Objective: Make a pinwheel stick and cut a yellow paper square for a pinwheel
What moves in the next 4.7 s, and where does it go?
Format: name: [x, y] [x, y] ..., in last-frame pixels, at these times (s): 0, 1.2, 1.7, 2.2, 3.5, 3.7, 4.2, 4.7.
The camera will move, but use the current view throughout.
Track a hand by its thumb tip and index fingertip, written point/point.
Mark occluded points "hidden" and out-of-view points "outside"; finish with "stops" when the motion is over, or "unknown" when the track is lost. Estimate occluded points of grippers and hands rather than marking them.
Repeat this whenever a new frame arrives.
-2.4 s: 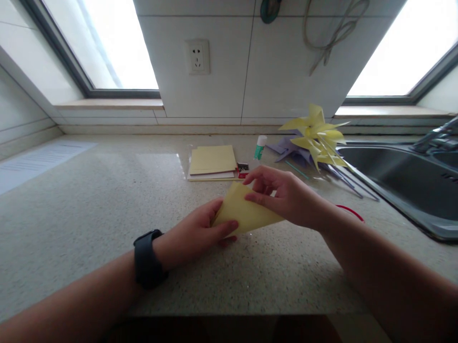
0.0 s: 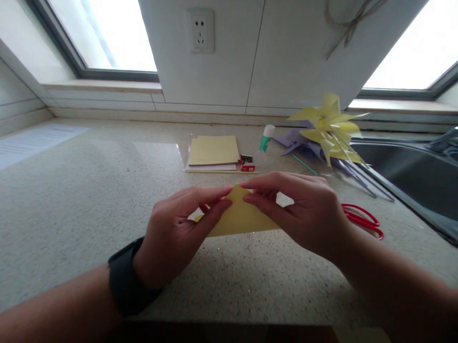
yellow paper folded into a triangle: [239, 215] [239, 215] [238, 216] [238, 217] [239, 227] [239, 227] [237, 227] [232, 221]
left hand: [225, 205]/[232, 192] [225, 206]/[232, 192] [225, 207]/[233, 193] [223, 210]/[233, 193] [228, 212]/[230, 212] [227, 212]/[232, 212] [227, 210]/[230, 209] [225, 199]/[223, 200]
right hand: [248, 198]/[243, 189] [248, 198]/[243, 188] [248, 197]/[243, 189] [249, 198]/[243, 190] [244, 209]/[249, 213] [244, 208]/[250, 212] [243, 207]/[248, 208] [247, 204]/[250, 210]

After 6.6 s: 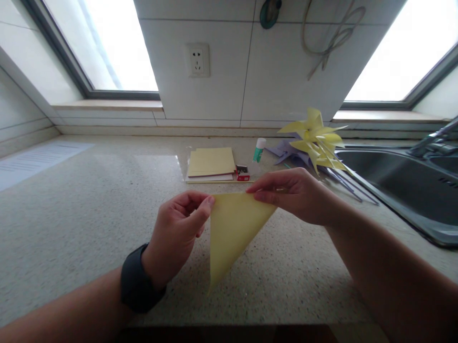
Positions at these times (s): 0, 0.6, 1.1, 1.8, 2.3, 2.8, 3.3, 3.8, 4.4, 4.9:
yellow paper folded into a triangle: [233, 226] [234, 226] [236, 226] [242, 241] [242, 244] [240, 236] [237, 235] [237, 233] [238, 238] [239, 239]
left hand: [214, 198]/[212, 204] [213, 200]/[211, 208] [214, 203]/[212, 208] [222, 214]/[219, 219] [223, 215]/[219, 220] [222, 212]/[218, 215] [221, 208]/[216, 214] [221, 208]/[217, 215] [234, 217]/[235, 235] [232, 218]/[235, 238]
right hand: [252, 196]/[247, 194] [256, 195]/[252, 193] [259, 197]/[254, 193] [261, 217]/[252, 210] [261, 218]/[251, 213] [259, 219]/[251, 213] [256, 218]/[250, 214] [256, 216]/[251, 215] [256, 220]/[251, 219] [257, 222]/[251, 218]

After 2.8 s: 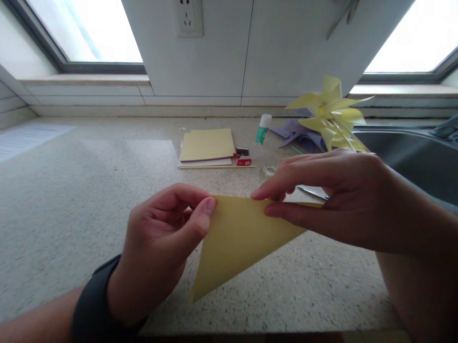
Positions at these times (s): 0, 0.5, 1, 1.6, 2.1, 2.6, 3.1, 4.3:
yellow paper folded into a triangle: [240, 235] [235, 232] [235, 230] [236, 237] [237, 238] [236, 240] [236, 240] [220, 195]
left hand: [215, 202]/[210, 207] [215, 198]/[209, 205] [215, 197]/[210, 206] [231, 210]/[233, 231] [229, 210]/[233, 235] [230, 209]/[222, 242] [229, 208]/[218, 243] [201, 181]/[211, 182]
right hand: [265, 212]/[254, 204] [261, 212]/[253, 206] [261, 209]/[254, 206] [262, 214]/[254, 212] [262, 216]/[254, 211] [263, 214]/[253, 211] [263, 215]/[253, 210] [262, 154]/[255, 160]

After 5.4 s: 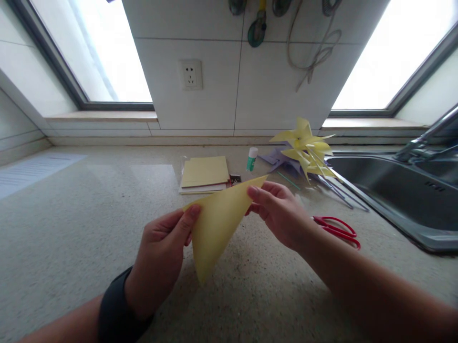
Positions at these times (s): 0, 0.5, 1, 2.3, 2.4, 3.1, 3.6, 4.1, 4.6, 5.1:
yellow paper folded into a triangle: [216, 220] [218, 218] [218, 219] [213, 205] [214, 206] [206, 193] [203, 190] [200, 185] [204, 191] [207, 208]
left hand: [197, 211]/[200, 230] [200, 211]/[202, 229] [201, 212]/[202, 228] [193, 194]/[198, 199] [192, 193]/[195, 199] [182, 184]/[187, 187] [178, 181]/[183, 185] [176, 177]/[180, 181] [181, 181]/[185, 185] [193, 192]/[198, 199]
right hand: [248, 189]/[241, 194] [243, 190]/[239, 198] [250, 182]/[246, 193] [207, 228]/[209, 243] [206, 228]/[209, 244] [200, 251]/[206, 260] [201, 251]/[208, 254] [203, 245]/[212, 254] [198, 252]/[204, 252] [224, 222]/[240, 245]

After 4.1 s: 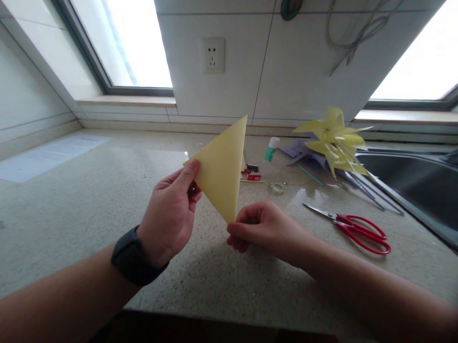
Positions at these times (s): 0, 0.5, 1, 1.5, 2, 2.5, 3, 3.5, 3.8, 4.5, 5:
yellow paper folded into a triangle: [223, 170] [228, 175] [228, 193] [222, 237] [226, 235] [229, 235] [230, 232] [231, 230] [232, 232] [225, 233] [232, 231]
left hand: [201, 159]/[204, 164] [206, 163]/[209, 168] [216, 176]/[220, 184] [230, 210]/[238, 220] [234, 210]/[231, 227] [234, 209]/[234, 225] [232, 207]/[230, 224] [231, 207]/[231, 222] [231, 206]/[231, 222] [231, 207]/[228, 225] [231, 208]/[224, 227]
right hand: [223, 228]/[231, 237] [220, 233]/[224, 234] [247, 207]/[261, 232] [235, 270]/[212, 221] [243, 333]/[213, 244] outside/[213, 263] outside/[194, 271] outside/[201, 251] outside/[189, 270] [195, 288]/[230, 219] [243, 261]/[273, 211]

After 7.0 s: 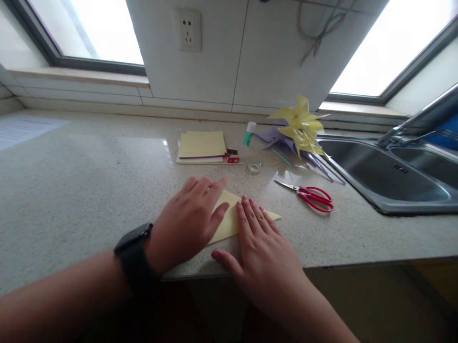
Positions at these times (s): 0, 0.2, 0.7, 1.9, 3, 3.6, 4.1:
yellow paper folded into a triangle: [230, 220] [232, 212] [238, 211] [239, 217] [239, 215] [239, 216] [249, 228]
left hand: [228, 206]/[229, 185] [252, 266]/[247, 222] [265, 306]/[245, 231] [230, 285]/[237, 244] [220, 270]/[226, 238] [203, 270]/[199, 255] [214, 275]/[221, 272]
right hand: [217, 250]/[238, 204] [233, 246]/[237, 206] [232, 266]/[231, 220] [288, 272]/[283, 230] [271, 271]/[254, 235] [280, 268]/[279, 230] [286, 274]/[284, 245]

